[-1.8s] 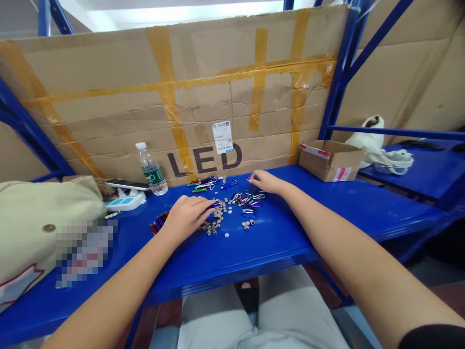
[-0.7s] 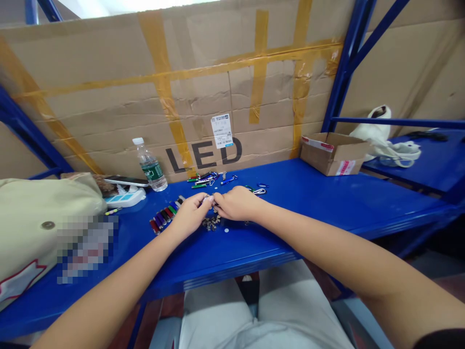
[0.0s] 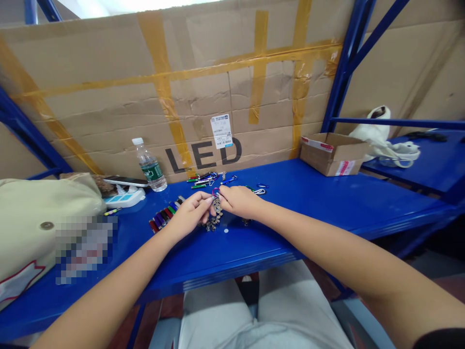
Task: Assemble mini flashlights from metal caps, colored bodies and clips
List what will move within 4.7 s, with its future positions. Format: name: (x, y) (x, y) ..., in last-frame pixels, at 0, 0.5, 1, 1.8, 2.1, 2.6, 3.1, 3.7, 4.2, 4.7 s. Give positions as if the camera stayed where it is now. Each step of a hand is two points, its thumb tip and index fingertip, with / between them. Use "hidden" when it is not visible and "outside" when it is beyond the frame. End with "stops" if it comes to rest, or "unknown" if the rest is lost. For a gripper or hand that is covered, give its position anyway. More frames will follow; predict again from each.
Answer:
purple flashlight body: (214, 197) (217, 192) (207, 177) hidden hidden hidden hidden hidden hidden hidden
purple end cap with clip: (218, 194) (224, 192) (213, 175) hidden hidden hidden hidden hidden hidden hidden
green flashlight body: hidden hidden (184, 209) (199, 200) (201, 202) (206, 201) stops
left hand: (215, 197)/(214, 202) (213, 188)/(213, 193) (207, 178)/(205, 179) (201, 204)/(200, 202) (202, 207)/(202, 203) (209, 206)/(210, 202) stops
right hand: (219, 197)/(222, 197) (223, 192)/(225, 189) (246, 184)/(245, 185) (226, 207)/(225, 206) (226, 206)/(225, 206) (216, 197)/(218, 198) (219, 197)/(216, 198) (233, 201)/(229, 202) (238, 196)/(237, 198) (235, 201)/(236, 202)

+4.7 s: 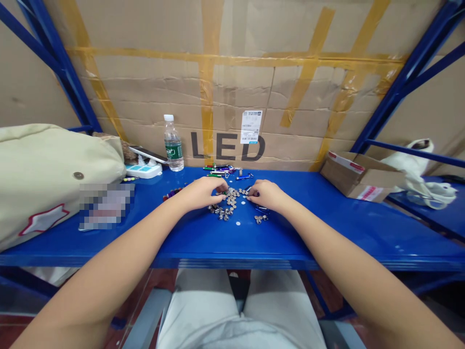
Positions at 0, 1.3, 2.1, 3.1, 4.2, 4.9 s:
right hand: (249, 197)/(249, 198) (237, 191)/(233, 192) (244, 197)/(243, 195) (242, 202)/(243, 202) (247, 196)/(245, 197) (240, 192)/(239, 194)

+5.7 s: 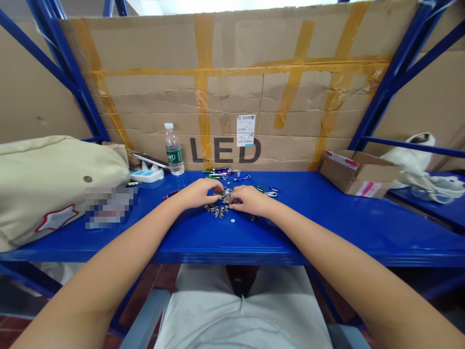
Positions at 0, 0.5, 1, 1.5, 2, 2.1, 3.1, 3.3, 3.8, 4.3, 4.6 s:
green flashlight body: (219, 193) (220, 193) (217, 188) (215, 184) (216, 185) (215, 186) (217, 189) (218, 189) (220, 189) (228, 182) (229, 181)
left hand: (220, 197)/(223, 193) (221, 197)/(225, 194) (220, 192)/(221, 189) (218, 188)/(219, 185) (218, 190)/(219, 186) (218, 191)/(219, 187) (219, 193)/(221, 191) (219, 194)/(222, 191) (222, 193)/(228, 190) (230, 185)/(233, 181) (229, 185)/(230, 182)
right hand: (231, 206)/(230, 206) (230, 191)/(231, 192) (238, 190)/(234, 188) (220, 213)/(213, 211) (227, 207)/(221, 209) (226, 209)/(222, 210) (227, 198)/(226, 200) (232, 187)/(233, 188) (233, 186)/(235, 190) (235, 178)/(238, 184) (235, 177)/(238, 183)

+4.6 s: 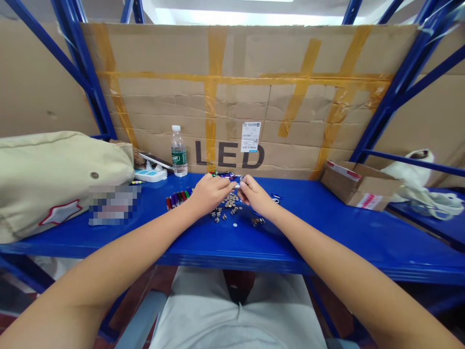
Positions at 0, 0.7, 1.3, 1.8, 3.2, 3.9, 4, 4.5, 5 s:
green flashlight body: (233, 185) (233, 195) (234, 188) (228, 187) (232, 197) (230, 192) (230, 191) (235, 191) (231, 188)
green end cap with clip: hidden hidden hidden (263, 196) (239, 199) (236, 194) (236, 193) (239, 187) (235, 191)
left hand: (233, 189)/(235, 186) (232, 196)/(234, 200) (234, 191)/(236, 190) (229, 190)/(229, 188) (237, 199)/(240, 198) (235, 190)/(232, 197) (234, 190)/(232, 193) (237, 195)/(231, 201) (231, 190)/(230, 191)
right hand: (239, 182)/(243, 188) (238, 194)/(241, 200) (239, 186)/(244, 195) (264, 200)/(261, 200) (238, 189)/(238, 194) (236, 198)/(239, 196) (237, 196)/(241, 196) (240, 190)/(241, 196) (241, 195)/(243, 197)

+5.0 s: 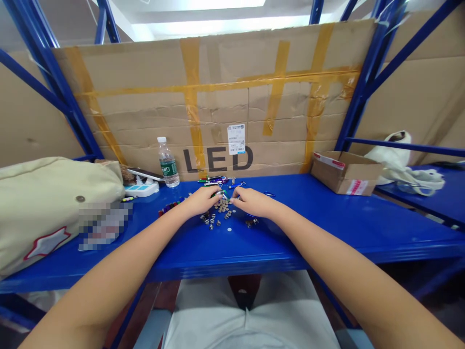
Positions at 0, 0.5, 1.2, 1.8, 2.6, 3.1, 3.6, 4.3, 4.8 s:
green flashlight body: (221, 194) (212, 183) stops
green end cap with clip: (226, 196) (222, 181) (220, 184) (220, 184) hidden hidden hidden hidden hidden
black flashlight body: hidden (194, 199) (197, 197) (200, 199) (222, 196) (221, 201) (221, 201) (222, 196) (212, 184)
left hand: (223, 195)/(222, 196) (210, 180)/(211, 179) (193, 199)/(200, 198) (195, 202)/(200, 197) (227, 204)/(231, 196) (230, 208)/(234, 180) (225, 203)/(234, 177) (228, 203)/(232, 185) (222, 186)/(219, 183)
right hand: (233, 199)/(236, 200) (244, 195)/(243, 196) (233, 212)/(229, 211) (236, 207)/(231, 204) (229, 197)/(225, 189) (227, 202)/(221, 196) (227, 204)/(226, 196) (230, 198)/(231, 199) (231, 208)/(228, 210)

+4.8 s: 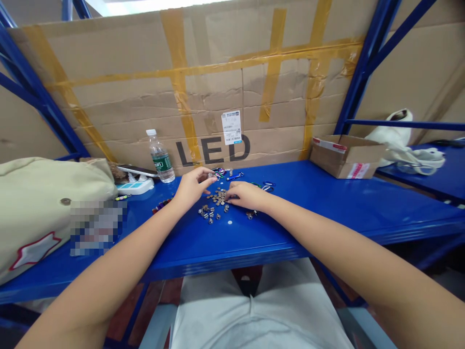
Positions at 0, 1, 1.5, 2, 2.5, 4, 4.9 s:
black flashlight body: (209, 177) (213, 184) (214, 186) (214, 186) (215, 185) (215, 188) (216, 189)
left hand: (219, 179)/(216, 175) (220, 186)/(214, 191) (219, 189)/(214, 194) (221, 190)/(223, 190) (218, 189)/(219, 188) (219, 192)/(218, 194) (220, 195)/(220, 195)
right hand: (230, 201)/(226, 202) (224, 201)/(225, 203) (223, 193)/(224, 193) (222, 184)/(221, 181) (227, 197)/(224, 195) (236, 203)/(236, 201) (235, 204)/(235, 205)

